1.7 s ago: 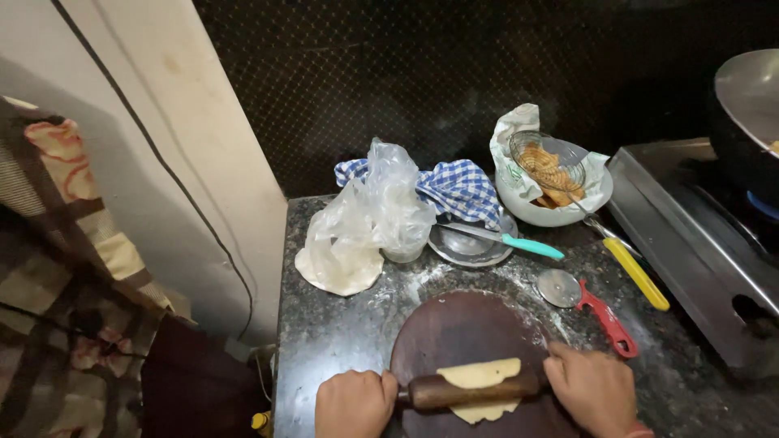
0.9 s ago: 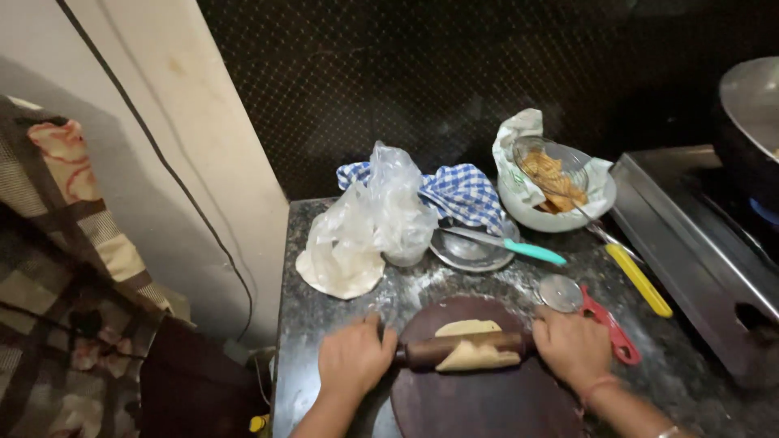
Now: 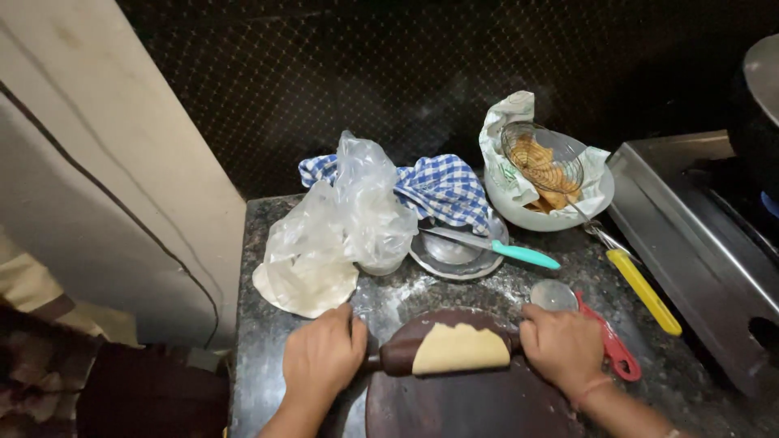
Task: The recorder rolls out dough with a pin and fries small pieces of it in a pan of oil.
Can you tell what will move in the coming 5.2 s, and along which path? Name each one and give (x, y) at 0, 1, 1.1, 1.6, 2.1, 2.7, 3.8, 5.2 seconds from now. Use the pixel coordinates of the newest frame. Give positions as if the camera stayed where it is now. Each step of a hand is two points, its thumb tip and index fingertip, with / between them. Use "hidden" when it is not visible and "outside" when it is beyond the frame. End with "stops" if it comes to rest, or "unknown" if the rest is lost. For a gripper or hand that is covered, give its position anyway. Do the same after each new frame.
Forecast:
dark wooden rolling pin: (443, 353) (455, 410) (451, 392) (437, 349) (454, 421) outside (449, 382) outside
flat sheet of dough: (460, 348) (463, 397) (461, 403) (453, 344) (462, 409) (482, 408) (461, 426) (461, 426)
left hand: (357, 318)/(344, 325) (351, 396)/(338, 398) (352, 377)/(340, 369) (349, 327)/(336, 325) (360, 416)/outside outside (352, 330)/(336, 356) (441, 400)/(413, 386)
right hand: (527, 321)/(526, 317) (546, 370)/(542, 363) (535, 351)/(537, 352) (517, 309)/(519, 307) (545, 388)/(545, 379) (502, 388)/(497, 371) (508, 314)/(517, 310) (633, 321)/(640, 291)

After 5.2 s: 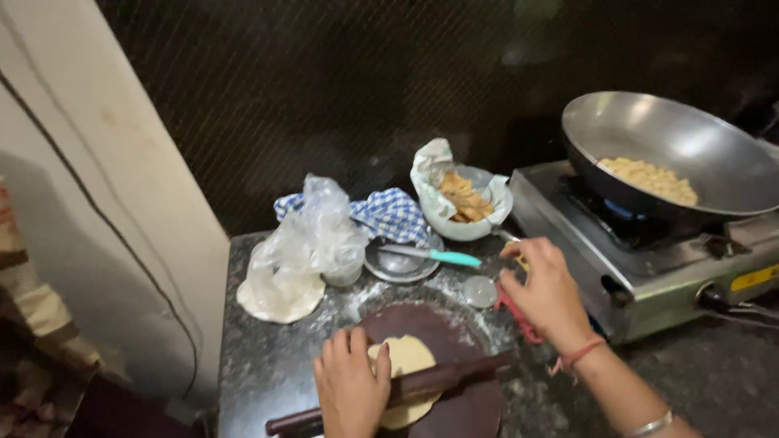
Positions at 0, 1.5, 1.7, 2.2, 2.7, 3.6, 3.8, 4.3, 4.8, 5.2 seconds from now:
wire skimmer with yellow handle: (499, 232) outside outside (759, 159) outside (730, 147) (768, 145) (775, 169) (765, 146) (776, 130)
batch of small dough pieces: (649, 180) (649, 180) (649, 180) (637, 189) (638, 189) (603, 183) (625, 186) (635, 185) (642, 174) (615, 184)
left hand: (385, 346)/(365, 339) (477, 162)/(477, 175) (467, 169)/(469, 178) (462, 185)/(458, 195) (465, 186)/(458, 199) (467, 192)/(457, 207) (469, 194)/(457, 207) (468, 200)/(454, 212) (461, 212)/(447, 218) (455, 224)/(447, 221)
right hand: (504, 275)/(506, 255) outside outside outside outside outside outside outside outside outside

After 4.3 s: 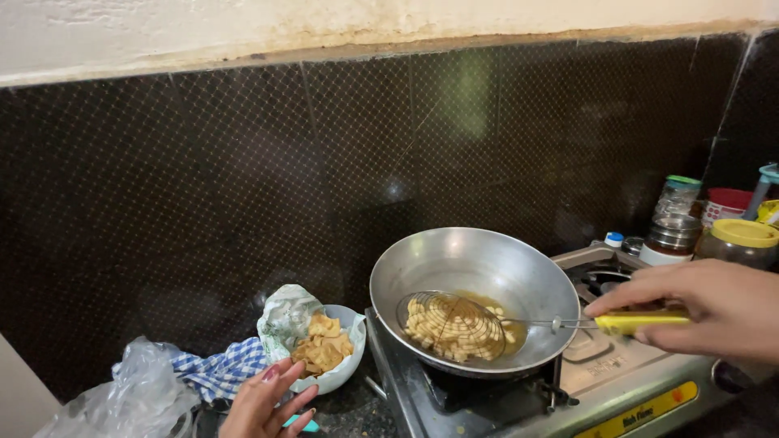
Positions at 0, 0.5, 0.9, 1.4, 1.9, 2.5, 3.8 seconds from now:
wire skimmer with yellow handle: (548, 322) (542, 296) (566, 272) (528, 309) (563, 310) (554, 313) (579, 295)
batch of small dough pieces: (455, 328) (466, 314) (457, 319) (435, 315) (454, 324) (460, 316) (463, 321)
left hand: (272, 363)/(280, 367) (278, 371)/(282, 370) (277, 382)/(283, 372) (279, 384)/(288, 374) (278, 386)/(287, 379) stops
right hand: (641, 340)/(589, 311) (615, 317)/(579, 293) (636, 291)/(605, 265) (596, 318)/(579, 309) (664, 325)/(622, 296) (637, 326)/(595, 303) (675, 295)/(625, 286)

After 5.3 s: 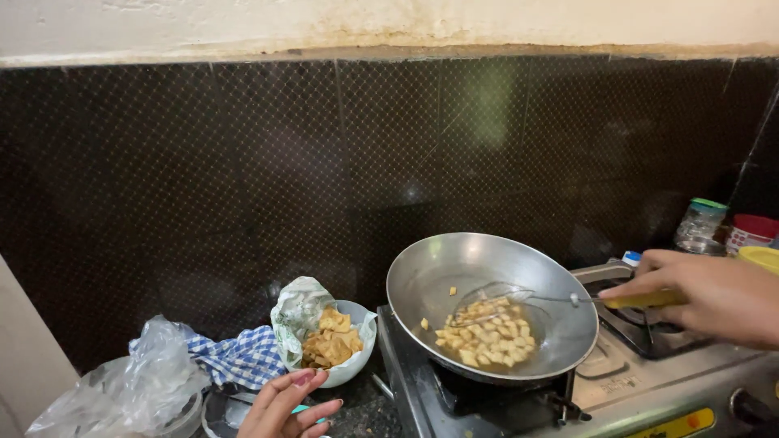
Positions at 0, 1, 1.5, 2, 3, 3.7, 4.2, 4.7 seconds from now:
wire skimmer with yellow handle: (567, 299) (609, 323) (540, 291) (555, 260) (560, 308) (593, 324) (623, 284) (559, 310)
batch of small dough pieces: (484, 333) (474, 326) (469, 310) (466, 314) (462, 327) (475, 328) (476, 329) (453, 325)
left hand: (298, 392)/(305, 377) (297, 384)/(308, 376) (298, 387)/(309, 379) (301, 375)/(307, 381) (296, 387)/(308, 382) (300, 381)/(312, 377) (299, 382)/(310, 377) (302, 391)/(314, 378)
right hand: (660, 320)/(612, 297) (741, 322)/(699, 305) (615, 307)/(578, 281) (625, 284)/(603, 259) (656, 316)/(627, 296) (705, 334)/(668, 312) (687, 290)/(666, 272) (643, 311)/(627, 303)

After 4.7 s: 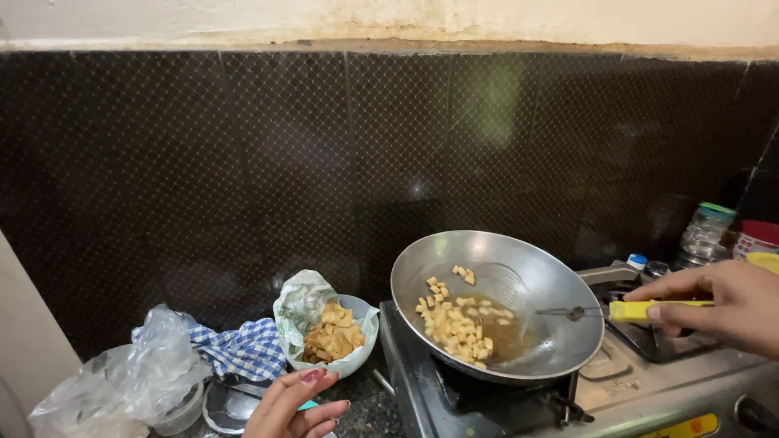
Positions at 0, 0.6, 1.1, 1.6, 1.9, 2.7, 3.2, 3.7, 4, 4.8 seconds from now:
wire skimmer with yellow handle: (567, 313) (585, 320) (566, 333) (558, 318) (567, 325) (560, 330) (536, 320) (580, 290) (602, 311) (577, 337)
batch of small dough pieces: (458, 325) (465, 331) (468, 331) (471, 328) (472, 330) (470, 330) (477, 329) (479, 330) (476, 329) (463, 332)
left hand: (304, 388)/(315, 375) (300, 381)/(312, 377) (301, 381)/(313, 379) (299, 381)/(312, 380) (300, 381)/(311, 381) (300, 381)/(312, 381) (303, 395)/(316, 376) (304, 406)/(315, 379) (304, 401)/(317, 380) (304, 384)/(317, 382)
right hand: (656, 317)/(638, 308) (705, 333)/(671, 307) (669, 358)/(630, 328) (649, 340)/(613, 316) (672, 347)/(640, 318) (670, 352)/(637, 326) (614, 346)/(577, 319) (659, 314)/(635, 292) (670, 326)/(653, 307) (693, 361)/(660, 328)

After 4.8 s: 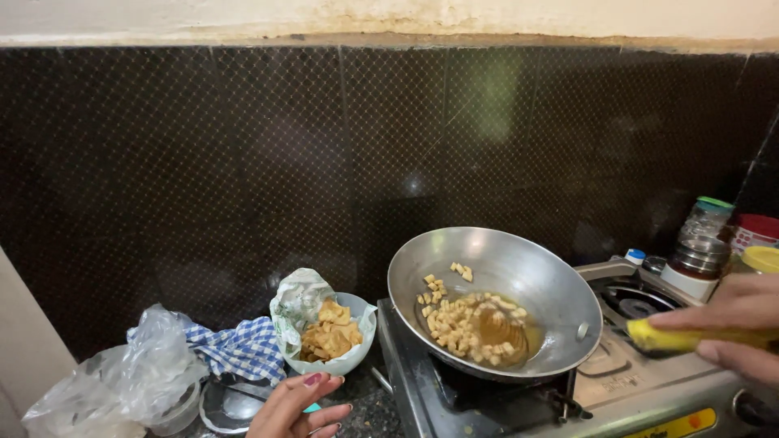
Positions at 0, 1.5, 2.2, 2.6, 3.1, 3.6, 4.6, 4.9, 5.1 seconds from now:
wire skimmer with yellow handle: (578, 330) (523, 256) (613, 284) (643, 284) (559, 275) (560, 242) (543, 246) (533, 270) (564, 283)
batch of small dough pieces: (465, 326) (476, 315) (506, 327) (487, 316) (469, 307) (477, 310) (480, 319) (479, 318) (492, 327)
left hand: (309, 379)/(321, 378) (315, 410)/(323, 372) (310, 375)/(323, 373) (314, 369)/(326, 371) (310, 372)/(324, 376) (309, 381)/(323, 369) (320, 413)/(325, 367) (309, 401)/(319, 370) (311, 399)/(323, 370)
right hand: (693, 351)/(660, 320) (596, 284)/(580, 256) (734, 267)/(678, 250) (748, 255)/(727, 246) (637, 280)/(615, 255) (633, 250)/(626, 229) (627, 263)/(603, 240) (617, 284)/(581, 257) (669, 285)/(621, 268)

